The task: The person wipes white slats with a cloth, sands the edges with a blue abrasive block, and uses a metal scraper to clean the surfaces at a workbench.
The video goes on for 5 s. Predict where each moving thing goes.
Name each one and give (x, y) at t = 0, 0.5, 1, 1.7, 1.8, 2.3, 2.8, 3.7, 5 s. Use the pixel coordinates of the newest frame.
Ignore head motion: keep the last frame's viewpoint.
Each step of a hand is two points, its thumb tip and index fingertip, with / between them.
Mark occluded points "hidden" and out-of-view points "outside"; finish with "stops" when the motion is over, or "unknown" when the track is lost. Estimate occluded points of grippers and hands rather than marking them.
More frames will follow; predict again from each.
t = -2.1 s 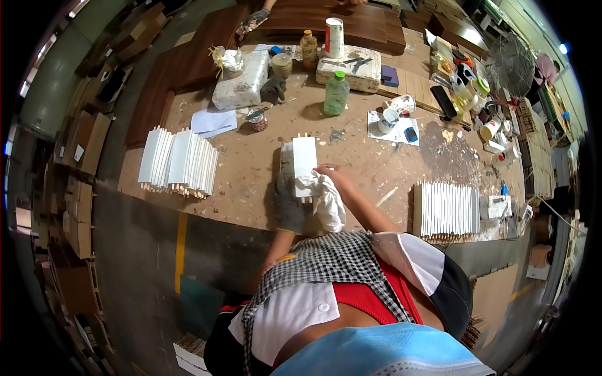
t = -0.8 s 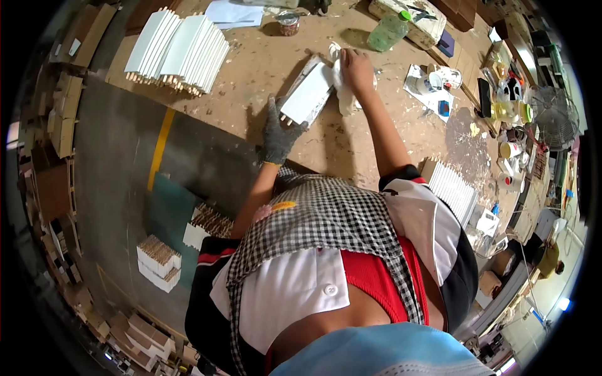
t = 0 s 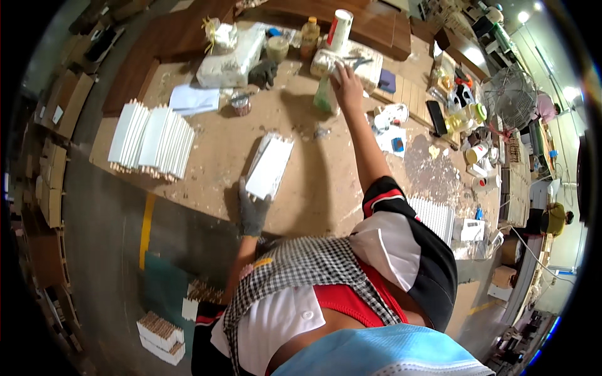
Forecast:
white cloth: (329, 64) (358, 113) (344, 88) (282, 170) (275, 173) (263, 167) (281, 151) (312, 162) (312, 162)
green plastic bottle: (326, 94) (345, 86) (320, 106) stops
blue abrasive block: (398, 145) (398, 145) (398, 145) (398, 145) (398, 145) (398, 145) (398, 145) (398, 139) (292, 126)
left hand: (270, 196)/(242, 178) (268, 192)/(243, 176) (267, 197)/(247, 182) (274, 195)/(252, 179) (275, 194)/(258, 176) (260, 187)/(258, 178) (255, 181)/(258, 172) (254, 194)/(231, 179) (248, 176)/(235, 170)
right hand: (332, 76)/(337, 63) (372, 95)/(366, 90) (343, 89)/(351, 81) (289, 177)/(279, 164) (278, 202)/(263, 193) (260, 199)/(252, 184) (274, 162)/(272, 155) (391, 141)/(395, 136) (300, 129)/(293, 119)

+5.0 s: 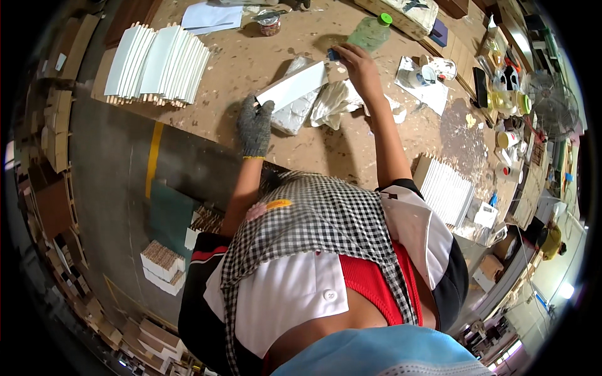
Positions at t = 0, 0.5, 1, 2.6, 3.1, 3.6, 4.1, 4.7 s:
white slat with dowels: (293, 86) (296, 86) (285, 94) (287, 101) (286, 94) (294, 88) (295, 94) (286, 102)
white cloth: (339, 102) (339, 102) (339, 102) (339, 102) (339, 102) (292, 114) (338, 69) (306, 80)
blue abrasive block: (333, 55) (254, 95) (261, 69) (363, 90) (437, 104) stops
left hand: (272, 103)/(258, 96) (275, 104)/(263, 88) (275, 105)/(262, 90) (261, 110)/(260, 102) (269, 116)/(268, 105) (263, 106)/(269, 100) (263, 104)/(274, 98) (251, 108)/(272, 100)
right hand: (340, 59)/(334, 47) (274, 89)/(254, 82) (280, 71)/(262, 60) (364, 100)/(373, 87) (398, 93)/(408, 85) (300, 131)/(288, 112) (336, 64)/(342, 43) (299, 94)/(298, 73)

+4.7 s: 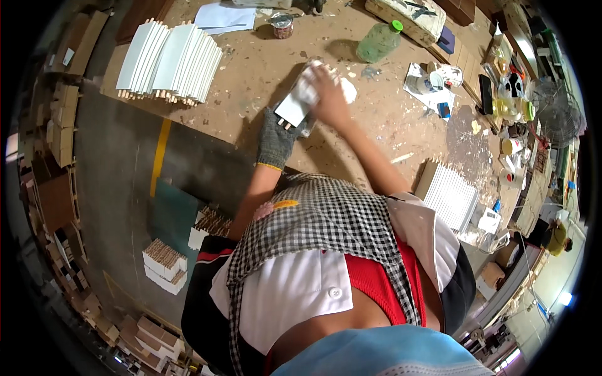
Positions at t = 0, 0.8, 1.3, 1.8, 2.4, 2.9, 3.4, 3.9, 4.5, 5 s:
white slat with dowels: (297, 103) (321, 91) (312, 93) (304, 99) (322, 94) (332, 114) (177, 53) (179, 56) hidden hidden
white slat with dowels: hidden hidden hidden hidden hidden hidden hidden (428, 176) (427, 174) (363, 109)
white cloth: (318, 83) (367, 96) (303, 110) (331, 74) (358, 129) (386, 114) (388, 170) (403, 207) (407, 195) (368, 153)
left hand: (262, 108)/(283, 102) (295, 115)/(293, 101) (297, 125)/(276, 102) (300, 127)/(266, 100) (314, 117)/(293, 89) (310, 138)/(298, 105) (188, 71)/(156, 69) (190, 70)/(167, 67) (286, 88)/(279, 74) (300, 111)/(298, 97)
right hand: (311, 96)/(309, 76) (378, 85)/(377, 82) (312, 123)/(303, 98) (329, 81)/(331, 66) (380, 115)/(367, 108) (385, 96)/(381, 92) (376, 167)/(380, 160) (394, 199)/(421, 189) (410, 193)/(413, 190) (356, 139)/(353, 125)

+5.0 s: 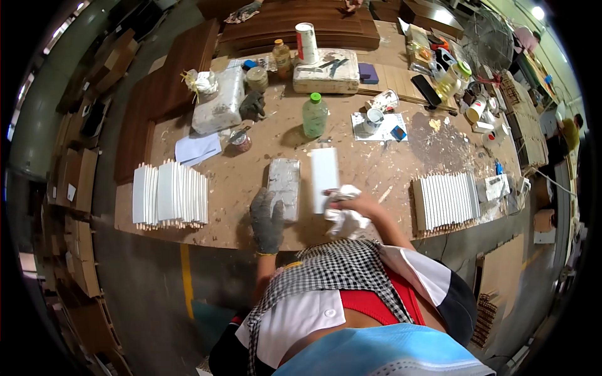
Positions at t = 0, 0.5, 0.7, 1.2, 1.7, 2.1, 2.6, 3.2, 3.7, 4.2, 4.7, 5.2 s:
white slat with dowels: (325, 179) (283, 181) (283, 180) (286, 180) (283, 188) (285, 186) (284, 186) (288, 190) (289, 180) (282, 187) (289, 187) (276, 189)
white cloth: (345, 211) (326, 206) (306, 185) (288, 198) (300, 106) (310, 101) (353, 125) (322, 111) (274, 215) (279, 193) (301, 153) (344, 187)
green plastic bottle: (314, 116) (314, 116) (314, 116) (314, 116) (314, 116) (313, 121) (331, 108) (322, 127) (325, 121) stops
left hand: (278, 205)/(272, 195) (296, 215)/(278, 198) (282, 208)/(279, 197) (287, 217)/(265, 207) (294, 213)/(263, 204) (294, 212)/(264, 203) (293, 211)/(265, 201) (298, 215)/(267, 204) (287, 214)/(274, 204) (295, 212)/(275, 201) (299, 211)/(273, 201) (274, 212)/(260, 206)
right hand: (331, 206)/(326, 196) (314, 207)/(308, 195) (304, 187)/(302, 168) (281, 227)/(267, 213) (303, 117)/(302, 98) (319, 105)/(311, 89) (361, 104)/(357, 102) (333, 113)/(329, 97) (288, 223)/(270, 209) (302, 203)/(276, 198) (306, 147)/(308, 141) (396, 131)/(399, 126)

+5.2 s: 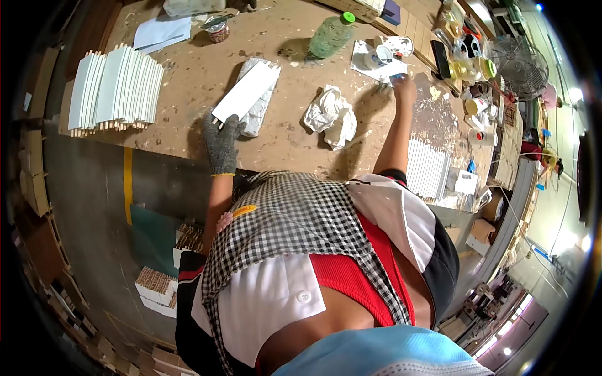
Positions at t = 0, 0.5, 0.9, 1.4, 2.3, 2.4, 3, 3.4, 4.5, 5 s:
white slat with dowels: (245, 93) (251, 91) (249, 97) (247, 97) (249, 91) (246, 94) (250, 97) (246, 106) (250, 95) (249, 104)
white cloth: (330, 117) (330, 117) (330, 117) (330, 117) (330, 117) (330, 117) (323, 112) (247, 83) (259, 85) (266, 83)
blue abrasive block: (398, 78) (278, 79) (218, 102) (218, 100) (314, 78) (349, 87) (398, 82) stops
left hand: (235, 118)/(220, 108) (240, 114)/(230, 105) (242, 110)/(229, 101) (243, 110)/(231, 102) (238, 115)/(224, 107) (236, 118)/(223, 111) (242, 137)/(213, 120) (252, 130)/(209, 112) (256, 125)/(215, 107) (228, 117)/(233, 117)
right hand: (394, 79)/(399, 75) (296, 84)/(284, 70) (244, 93)/(221, 90) (245, 93)/(224, 88) (320, 88)/(316, 72) (350, 95)/(349, 83) (328, 119)/(331, 103) (264, 96)/(260, 78) (254, 95)/(250, 91) (264, 70)/(266, 63)

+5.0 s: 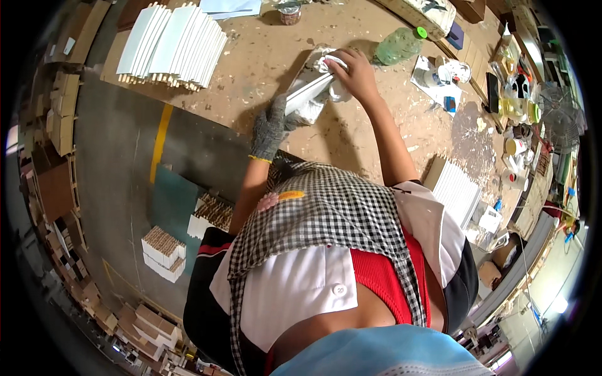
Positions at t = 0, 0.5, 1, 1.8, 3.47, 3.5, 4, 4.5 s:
white slat with dowels: (309, 92) (339, 83) (312, 90) (316, 79) (318, 84) stops
white cloth: (334, 75) (309, 100) (365, 61) (380, 136) stops
metal scraper: hidden hidden hidden hidden (356, 92) (355, 92) (373, 99) hidden
left hand: (286, 100)/(289, 101) (303, 117)/(294, 107) (293, 101)/(298, 116) (321, 108)/(296, 77) (348, 98)/(342, 69) stops
right hand: (329, 63)/(331, 57) (304, 115)/(297, 100) (374, 43)/(373, 43) (357, 81)/(356, 76) (360, 99)/(358, 88) (360, 99)/(358, 89) (378, 95)/(367, 96) (388, 100)/(374, 88)

